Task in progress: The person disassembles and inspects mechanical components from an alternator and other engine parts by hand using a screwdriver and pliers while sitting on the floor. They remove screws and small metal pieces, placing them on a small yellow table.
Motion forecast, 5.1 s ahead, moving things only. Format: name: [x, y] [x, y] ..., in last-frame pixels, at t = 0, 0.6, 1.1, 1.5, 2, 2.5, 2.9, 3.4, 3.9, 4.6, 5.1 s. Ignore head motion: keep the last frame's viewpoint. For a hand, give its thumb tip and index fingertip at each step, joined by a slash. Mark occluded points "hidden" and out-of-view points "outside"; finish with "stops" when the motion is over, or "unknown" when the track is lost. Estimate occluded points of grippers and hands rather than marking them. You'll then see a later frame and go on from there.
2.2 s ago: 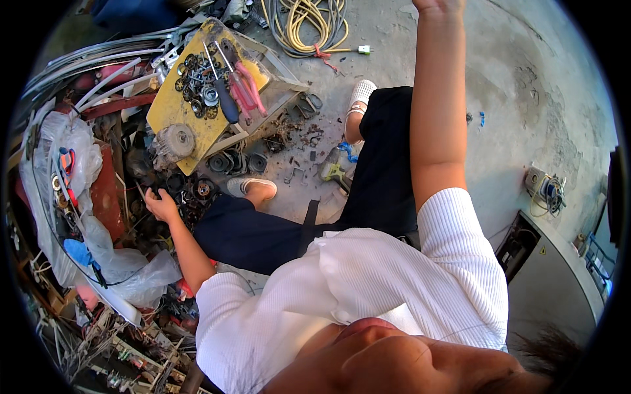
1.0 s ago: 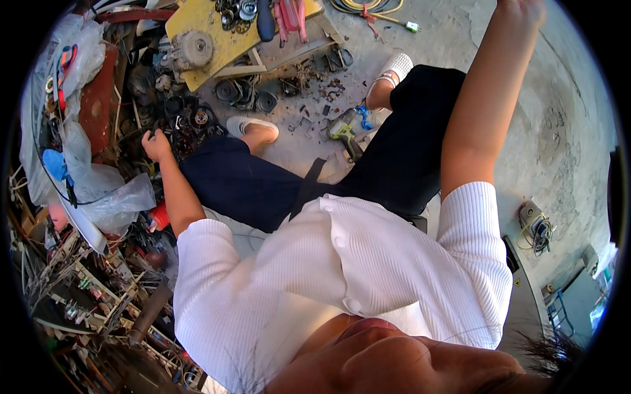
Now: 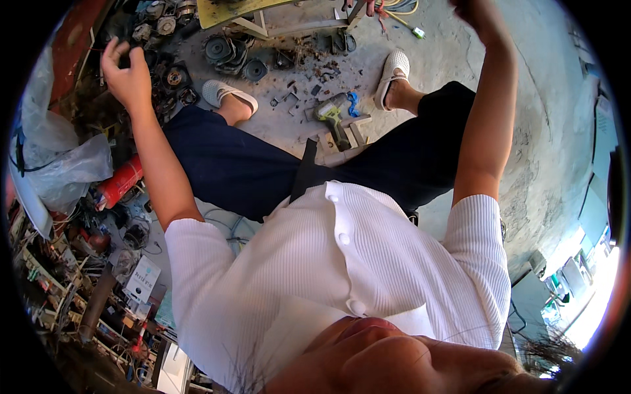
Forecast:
green cordless drill: [332, 111] [334, 114] [329, 103] [326, 122] [289, 106] [328, 101] [341, 102] [346, 111] stops
left hand: [135, 45]/[116, 40] [135, 25]/[122, 23] [138, 8]/[131, 2] [137, 4]/outside [136, 2]/outside [132, 6]/[128, 1] [138, 2]/outside outside outside outside outside
right hand: outside [330, 134]/[347, 125] [335, 120]/[350, 101] [346, 135]/[347, 125] [303, 123]/[306, 111] [353, 112]/[345, 94] [355, 115]/[354, 101] [348, 91]/[350, 82] [338, 67]/[342, 60] [342, 67]/[346, 66] [314, 97]/[316, 92]

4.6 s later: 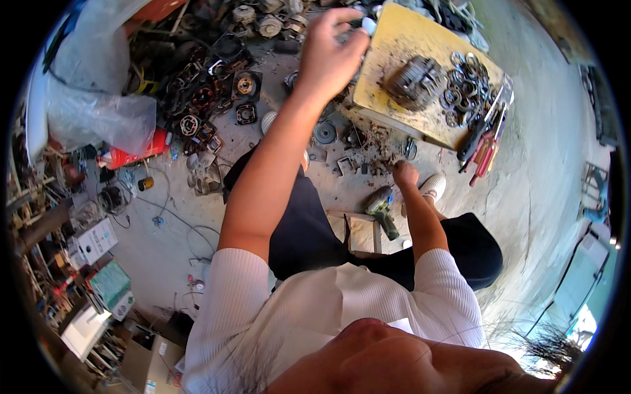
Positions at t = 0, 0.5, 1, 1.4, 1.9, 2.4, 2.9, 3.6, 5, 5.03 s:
left hand: [364, 34]/[355, 16] [334, 10]/outside outside [339, 22]/[336, 18] [344, 60]/[348, 52] [360, 59]/[370, 50] [360, 64]/[360, 60] [341, 50]/[335, 46] [451, 134]/[440, 149] [451, 134]/[440, 149]
right hand: [393, 168]/[395, 167] [358, 182]/[361, 178] [371, 200]/[369, 178] [417, 207]/[417, 184] [543, 162]/[550, 160] [517, 149]/[530, 148] [511, 155]/[522, 154] [513, 146]/[527, 145] [520, 120]/[493, 92] [519, 119]/[493, 92]

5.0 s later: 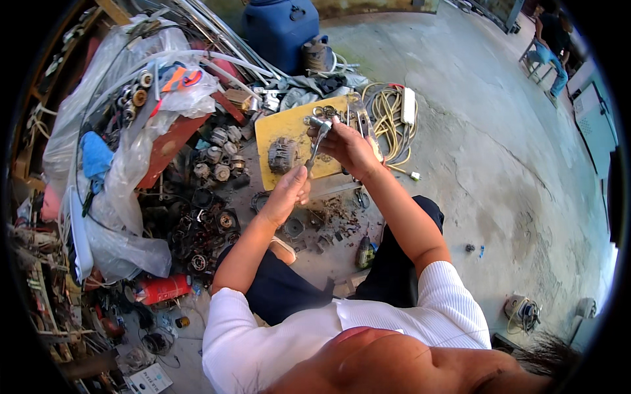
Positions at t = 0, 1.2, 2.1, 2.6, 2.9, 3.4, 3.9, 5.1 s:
ratchet wrench with dark handle: [314, 151] [351, 150] [321, 159] [308, 159] [308, 159] [314, 156] [314, 152] [300, 138]
left hand: [302, 166]/[311, 179] [256, 148]/[249, 138] [291, 175]/[267, 138] [295, 173]/[276, 136] [296, 170]/[277, 136] [302, 168]/[276, 138] [307, 166]/[278, 138] [309, 164]/[278, 136]
right hand: [336, 116]/[314, 121] [345, 131]/[339, 137] [312, 152]/[313, 139] [298, 154]/[296, 149] [299, 159]/[301, 144] [306, 158]/[307, 139] [304, 158]/[309, 139] [305, 153]/[300, 155]

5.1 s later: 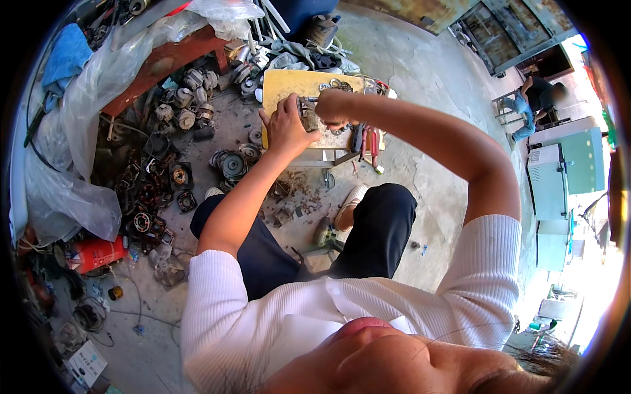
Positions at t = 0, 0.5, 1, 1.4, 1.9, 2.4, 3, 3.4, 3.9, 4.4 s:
ratchet wrench with dark handle: [323, 104] [338, 96] [323, 103] [327, 104] [324, 106] stops
right hand: [323, 120]/[317, 120] [328, 100]/[328, 98] [320, 121]/[318, 121] [322, 119]/[321, 116] [317, 120]/[322, 116] [315, 122]/[320, 116] [310, 123]/[316, 119] [312, 120]/[318, 116] [320, 129]/[326, 103] [316, 123]/[326, 102]

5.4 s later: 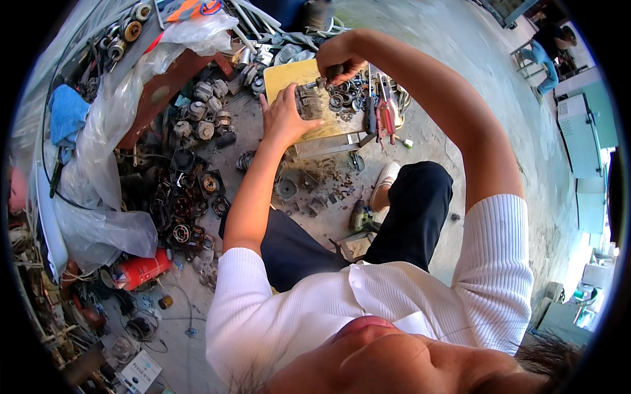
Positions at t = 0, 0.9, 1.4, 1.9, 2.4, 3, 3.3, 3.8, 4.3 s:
ratchet wrench with dark handle: [330, 75] [323, 100] [331, 95] [329, 91] [345, 114] [344, 117] [344, 108] [333, 110] [329, 106]
left hand: [320, 121]/[292, 81] [314, 122]/[289, 85] [315, 121]/[289, 84] [315, 121]/[289, 85] [311, 130]/[285, 83] [314, 123]/[289, 82] [316, 121]/[291, 80] [316, 121]/[288, 84] [319, 95]/[303, 75]
right hand: [319, 78]/[325, 81] [326, 114]/[324, 90] [320, 93]/[321, 100] [333, 109]/[337, 84] [352, 127]/[347, 113] [330, 112]/[340, 123] [326, 108]/[330, 111] [336, 121]/[332, 123] [340, 119]/[341, 121]

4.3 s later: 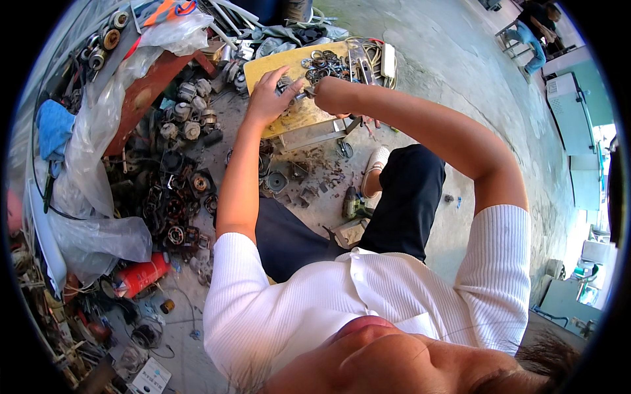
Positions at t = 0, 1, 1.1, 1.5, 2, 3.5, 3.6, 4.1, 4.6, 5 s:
ratchet wrench with dark handle: [313, 94] [313, 100] [312, 99] [310, 99] [299, 90] [298, 102] [298, 105] [304, 106] [298, 104] [319, 103]
grey metal alternator: [286, 88] [286, 94] [285, 94] [284, 94] [274, 88] [271, 90] stops
left hand: [301, 83]/[284, 65] [284, 79]/[285, 75] [284, 79]/[283, 76] [282, 79]/[282, 76] [271, 73]/[272, 71] [268, 78]/[270, 74] [269, 77]/[270, 74] [270, 76]/[272, 73] [271, 77]/[273, 75] [279, 79]/[254, 63]
right hand: [324, 106]/[325, 108] [317, 115]/[315, 112] [316, 115]/[316, 112] [318, 115]/[316, 110] [310, 106]/[299, 96] [295, 117]/[293, 99] [300, 131]/[301, 99] [300, 109]/[294, 104] [303, 136]/[304, 102] [316, 125]/[325, 99]

